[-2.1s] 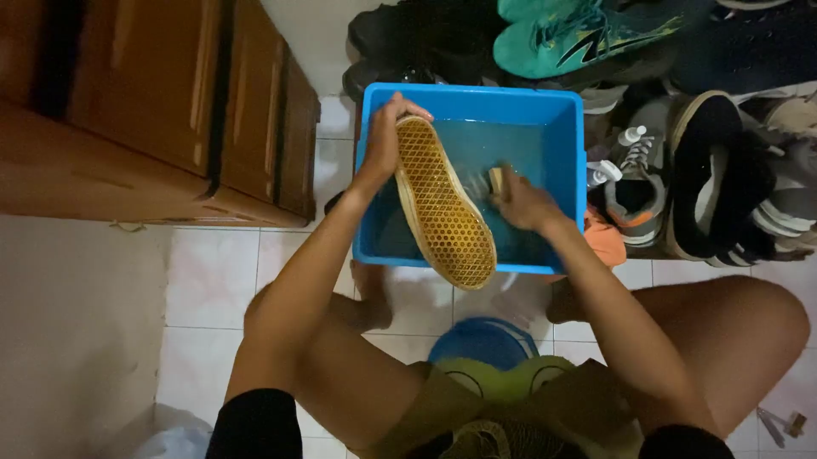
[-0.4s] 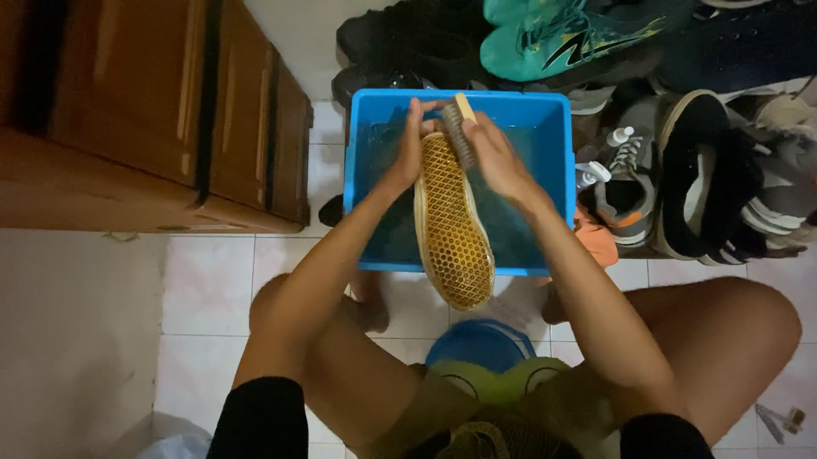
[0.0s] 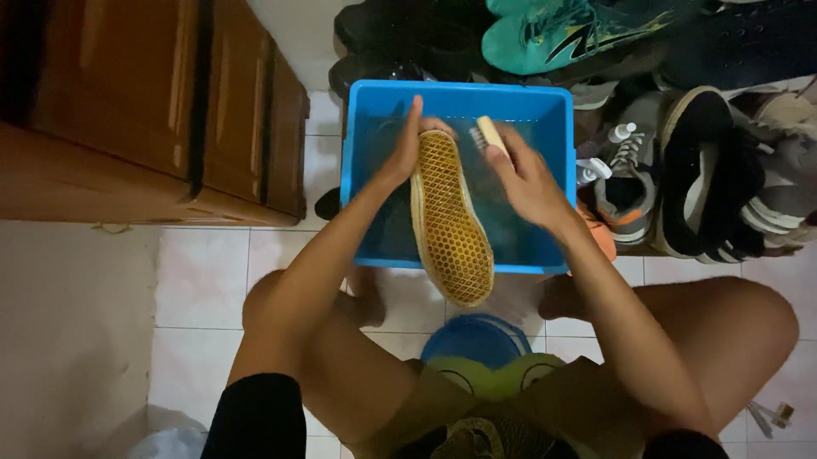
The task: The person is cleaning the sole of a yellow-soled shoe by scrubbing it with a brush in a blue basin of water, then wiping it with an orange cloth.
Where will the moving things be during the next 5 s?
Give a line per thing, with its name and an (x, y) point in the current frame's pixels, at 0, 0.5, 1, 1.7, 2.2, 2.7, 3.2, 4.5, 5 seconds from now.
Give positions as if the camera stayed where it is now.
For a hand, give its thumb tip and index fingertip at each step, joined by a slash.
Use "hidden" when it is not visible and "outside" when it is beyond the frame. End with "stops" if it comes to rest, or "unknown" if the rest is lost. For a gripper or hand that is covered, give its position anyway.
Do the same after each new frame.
black sneaker with yellow honeycomb sole: (448, 217) (445, 216) (443, 215) (444, 217) (445, 221) (451, 220) (451, 219) (455, 216) (440, 189)
wooden block scrub brush: (490, 142) (468, 182) (447, 170) hidden hidden hidden hidden hidden (503, 180)
left hand: (411, 100)/(456, 139) (424, 95)/(449, 122) (411, 98)/(445, 118) (422, 118)/(453, 100) (417, 97)/(450, 116) (429, 93)/(456, 107) (432, 93)/(450, 100) (422, 96)/(450, 111) (372, 78)/(403, 83)
right hand: (487, 144)/(483, 130) (461, 197)/(453, 161) (435, 185)/(434, 149) (425, 151)/(428, 112) (421, 141)/(430, 120) (426, 145)/(435, 119) (439, 141)/(444, 117) (498, 184)/(497, 170) (487, 208)/(486, 173)

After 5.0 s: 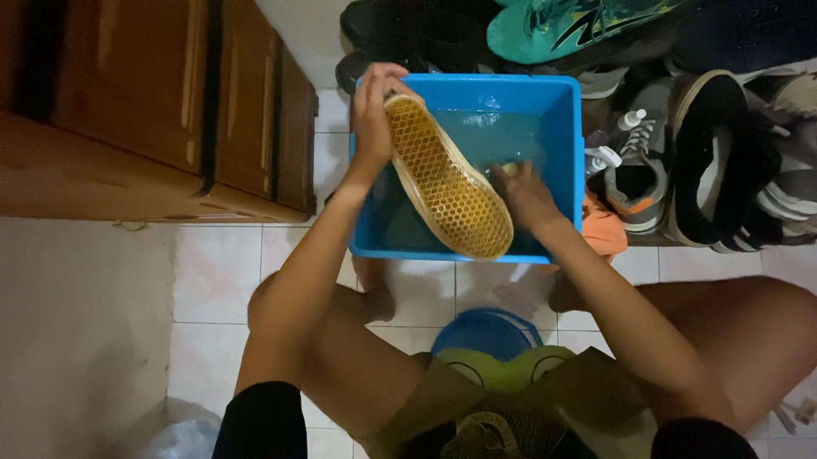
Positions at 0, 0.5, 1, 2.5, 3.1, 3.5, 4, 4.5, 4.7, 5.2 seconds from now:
black sneaker with yellow honeycomb sole: (444, 181) (432, 127) (486, 159) (451, 213) (449, 222) (447, 220) (444, 214) (450, 212) (452, 208) (460, 208)
wooden block scrub brush: (509, 172) (500, 198) hidden (467, 128) (483, 129) (479, 119) (472, 129) (476, 140) (474, 116) (482, 111)
left hand: (375, 72)/(406, 77) (410, 118)/(417, 89) (569, 281)/(549, 196) (455, 111)/(465, 130) (472, 116)/(474, 123) (463, 119)/(465, 132) (459, 105)/(465, 128) (447, 89)/(479, 115) (462, 85)/(467, 101) (484, 72)/(475, 88)
right hand: (493, 201)/(492, 165) (507, 170)/(488, 171) (510, 121)/(485, 140) (468, 134)/(470, 115) (486, 130)/(487, 117) (477, 114)/(477, 104) (470, 129)/(473, 113) (471, 147)/(472, 121) (464, 113)/(470, 93) (479, 109)/(481, 88)

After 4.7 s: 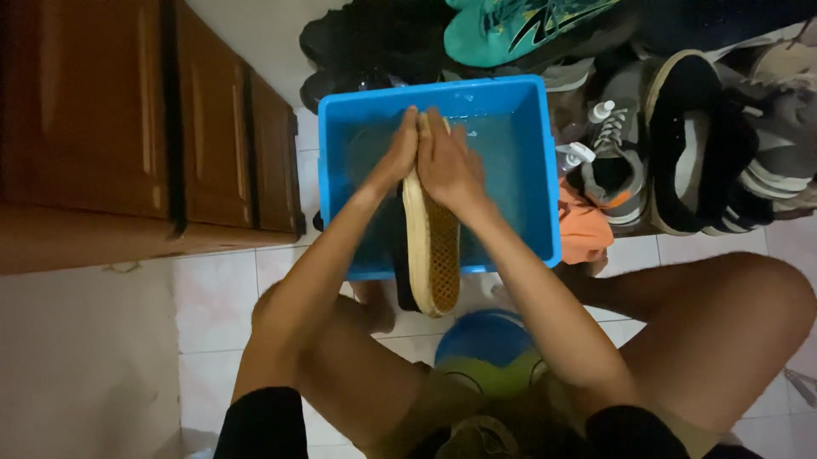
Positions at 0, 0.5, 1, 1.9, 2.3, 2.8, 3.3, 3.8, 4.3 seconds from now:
wooden block scrub brush: (435, 133) (442, 127) (431, 132) (450, 135) (448, 156) (440, 138) (438, 137) (445, 135) (437, 142)
left hand: (421, 101)/(433, 113) (434, 90)/(435, 102) (416, 97)/(423, 98) (417, 107)/(429, 103) (410, 108)/(425, 102) (403, 106)/(425, 101) (403, 104)/(423, 99) (409, 100)/(432, 99) (402, 94)/(432, 103)
right hand: (423, 132)/(430, 109) (436, 127)/(438, 103) (420, 131)/(423, 110) (442, 138)/(450, 110) (444, 162)/(444, 136) (436, 140)/(440, 114) (439, 144)/(439, 117) (442, 144)/(445, 115) (428, 146)/(429, 117)

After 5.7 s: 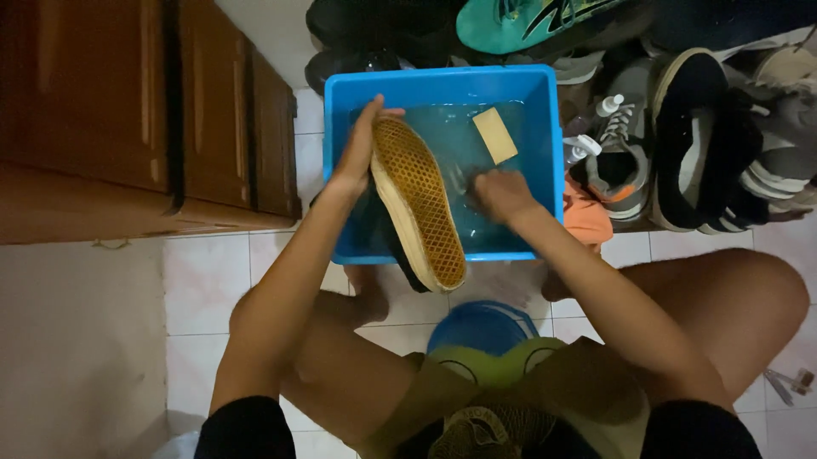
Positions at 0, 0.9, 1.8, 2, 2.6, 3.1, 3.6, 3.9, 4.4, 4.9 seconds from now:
small toothbrush: hidden hidden (443, 154) (438, 157) (429, 129) (419, 149) (428, 130) (437, 144) (439, 142) (446, 158)
left hand: (376, 96)/(402, 110) (389, 90)/(420, 109) (412, 93)/(445, 106) (411, 91)/(439, 98) (411, 95)/(441, 112) (397, 87)/(440, 118) (413, 88)/(426, 99) (404, 94)/(439, 117) (406, 90)/(439, 106) (412, 95)/(445, 110)
right hand: (479, 200)/(483, 201) (497, 211)/(497, 175) (461, 197)/(449, 147) (450, 207)/(441, 154) (441, 171)/(436, 122) (427, 198)/(419, 143) (445, 175)/(436, 126) (453, 194)/(443, 143) (451, 184)/(443, 138) (464, 211)/(450, 156)

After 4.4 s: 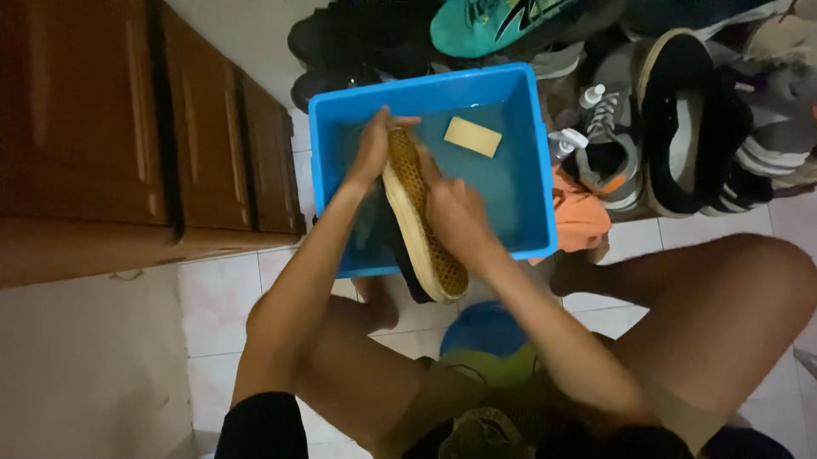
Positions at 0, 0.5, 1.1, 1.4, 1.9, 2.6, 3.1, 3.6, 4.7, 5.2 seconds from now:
small toothbrush: (420, 150) (429, 166) (432, 173) (434, 171) (439, 173) (438, 163) (440, 185) (428, 155) (429, 174) (431, 174)
right hand: (437, 190)/(423, 146) (452, 215)/(433, 163) (454, 218)/(436, 172) (453, 221)/(434, 174) (460, 214)/(443, 168) (452, 207)/(431, 187) (459, 229)/(437, 220) (450, 201)/(433, 153) (452, 225)/(431, 175) (453, 218)/(437, 170)

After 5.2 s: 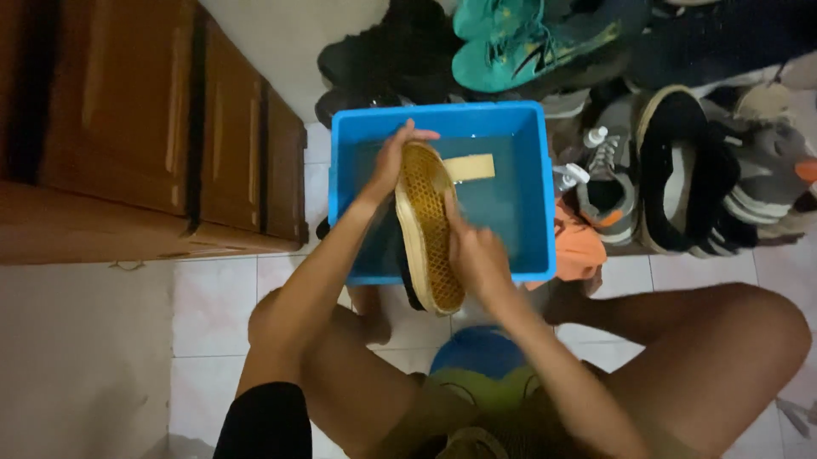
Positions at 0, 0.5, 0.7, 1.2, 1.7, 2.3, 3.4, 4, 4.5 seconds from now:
small toothbrush: (444, 193) (445, 186) (442, 190) (438, 178) (437, 203) (425, 201) (418, 207) (411, 176) (415, 191)
left hand: (408, 119)/(443, 134) (409, 119)/(440, 131) (414, 117)/(444, 132) (409, 116)/(440, 132) (409, 117)/(441, 132) (406, 116)/(436, 132) (388, 117)/(440, 139) (385, 120)/(442, 139) (380, 120)/(442, 135)
right hand: (461, 235)/(450, 189) (454, 230)/(446, 184) (458, 235)/(446, 188) (452, 227)/(442, 175) (451, 251)/(439, 204) (438, 247)/(427, 200) (429, 254)/(420, 210) (422, 216)/(414, 172) (425, 240)/(417, 193)

